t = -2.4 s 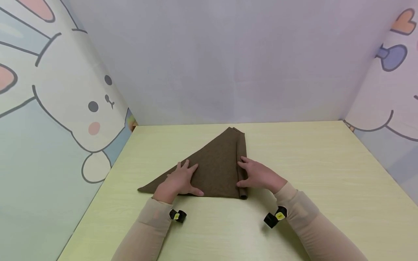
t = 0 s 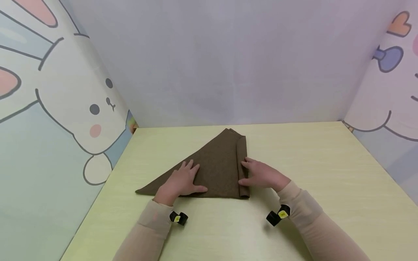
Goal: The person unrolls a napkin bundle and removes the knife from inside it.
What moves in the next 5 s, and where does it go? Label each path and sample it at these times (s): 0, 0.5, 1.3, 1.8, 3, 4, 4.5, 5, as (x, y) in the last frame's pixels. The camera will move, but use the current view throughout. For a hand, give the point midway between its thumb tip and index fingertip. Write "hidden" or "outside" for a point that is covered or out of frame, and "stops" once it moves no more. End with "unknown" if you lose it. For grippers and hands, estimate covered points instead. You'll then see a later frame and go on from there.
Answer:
left hand: (202, 178) (215, 182) unknown
right hand: (241, 173) (231, 177) (234, 179) (235, 179) (241, 177) unknown

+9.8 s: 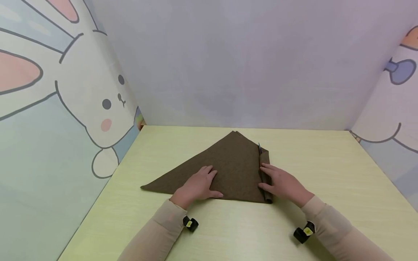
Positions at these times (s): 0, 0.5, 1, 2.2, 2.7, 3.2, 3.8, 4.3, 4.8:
iridescent blue table knife: (259, 149) (261, 150) (262, 150) (265, 153) (266, 153) (265, 153) (266, 153) (269, 153) (270, 154)
right hand: (262, 178) (264, 178) (265, 179) (271, 180) (273, 180) (270, 176) (267, 177) (270, 176) (270, 176)

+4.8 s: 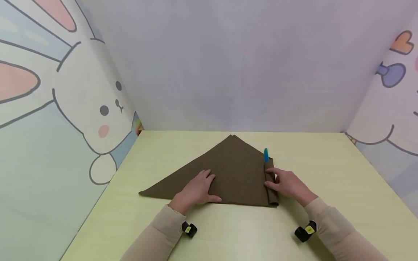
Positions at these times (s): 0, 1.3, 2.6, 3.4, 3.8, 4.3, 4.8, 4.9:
brown cloth napkin: (225, 174) (222, 174) (214, 173) (217, 169) stops
iridescent blue table knife: (266, 157) (265, 157) (257, 156) (257, 156) (257, 156) (258, 157) stops
right hand: (268, 179) (265, 181) (255, 180) (255, 181) (257, 180) (259, 179) (264, 179) (266, 179)

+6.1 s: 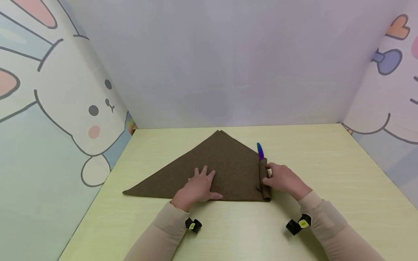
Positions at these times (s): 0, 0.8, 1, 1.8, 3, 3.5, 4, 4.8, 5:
right hand: (268, 175) (271, 175) (264, 176) (264, 177) (272, 176) (274, 176) (276, 176) stops

